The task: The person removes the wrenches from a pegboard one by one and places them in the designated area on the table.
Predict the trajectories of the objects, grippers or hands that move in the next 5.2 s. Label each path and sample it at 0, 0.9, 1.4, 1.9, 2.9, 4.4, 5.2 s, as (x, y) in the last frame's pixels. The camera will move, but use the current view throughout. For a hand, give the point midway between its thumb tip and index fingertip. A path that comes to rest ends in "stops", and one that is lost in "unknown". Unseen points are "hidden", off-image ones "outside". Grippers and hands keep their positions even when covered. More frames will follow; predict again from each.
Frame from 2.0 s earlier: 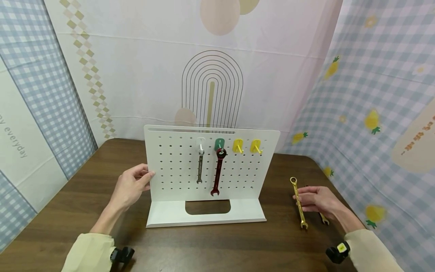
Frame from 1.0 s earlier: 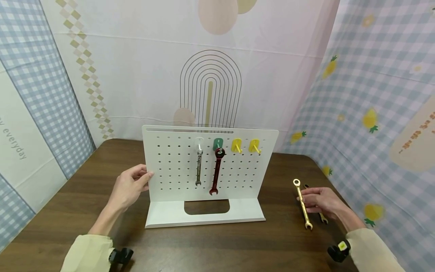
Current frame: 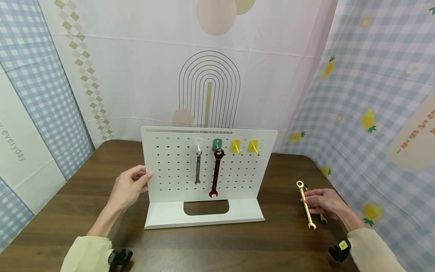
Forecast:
right hand: (304, 198) (307, 198) (308, 198) (308, 199) (308, 198) (303, 188) (276, 182)

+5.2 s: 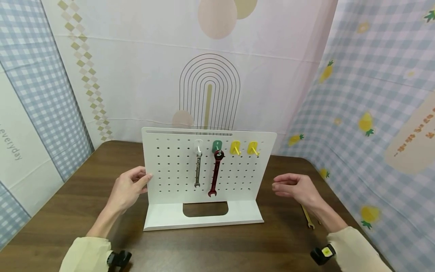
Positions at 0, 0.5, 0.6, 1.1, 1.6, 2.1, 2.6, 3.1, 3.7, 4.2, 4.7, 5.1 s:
red combination wrench: (216, 173) (216, 173) (216, 173) (216, 173) (216, 173) (216, 173) (216, 173) (216, 175) (217, 179) (219, 184) stops
right hand: (275, 184) (263, 185) (260, 185) (246, 181) (233, 177) (225, 176) (220, 174) (216, 177) (217, 179) stops

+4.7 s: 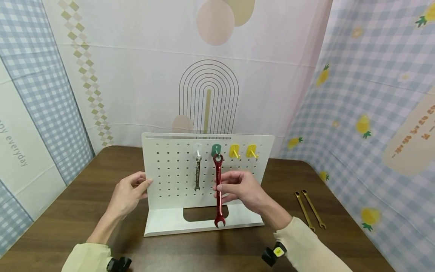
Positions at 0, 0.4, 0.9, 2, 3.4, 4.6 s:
red combination wrench: (219, 190) (219, 188) (222, 188) (235, 193) (261, 204) (274, 207)
right hand: (217, 186) (218, 184) (219, 184) (232, 189) (259, 199) (272, 201)

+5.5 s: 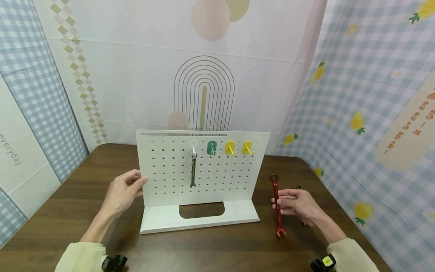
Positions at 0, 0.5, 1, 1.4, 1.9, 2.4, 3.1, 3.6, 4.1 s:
red combination wrench: (277, 206) (282, 207) (284, 207) (286, 208) (288, 208) (289, 208) (292, 209) stops
right hand: (276, 198) (280, 199) (283, 200) (284, 200) (286, 200) (287, 201) (290, 202) stops

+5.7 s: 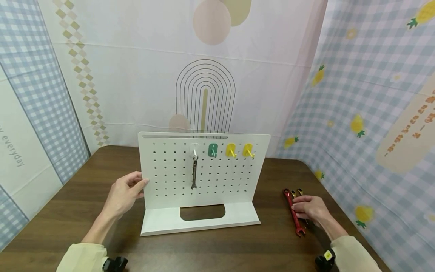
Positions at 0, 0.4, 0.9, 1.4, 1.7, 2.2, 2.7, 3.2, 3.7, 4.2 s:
right hand: (293, 204) (293, 204) (293, 204) (293, 204) (294, 204) (297, 199) (289, 196) (274, 194) (263, 192) (255, 190)

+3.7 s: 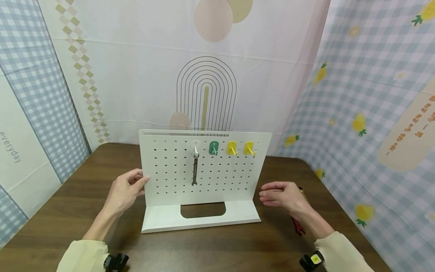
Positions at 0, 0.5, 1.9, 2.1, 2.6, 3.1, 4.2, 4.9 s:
right hand: (263, 191) (255, 188) (240, 184) (237, 182) (228, 180) (218, 176) (201, 170) (194, 172)

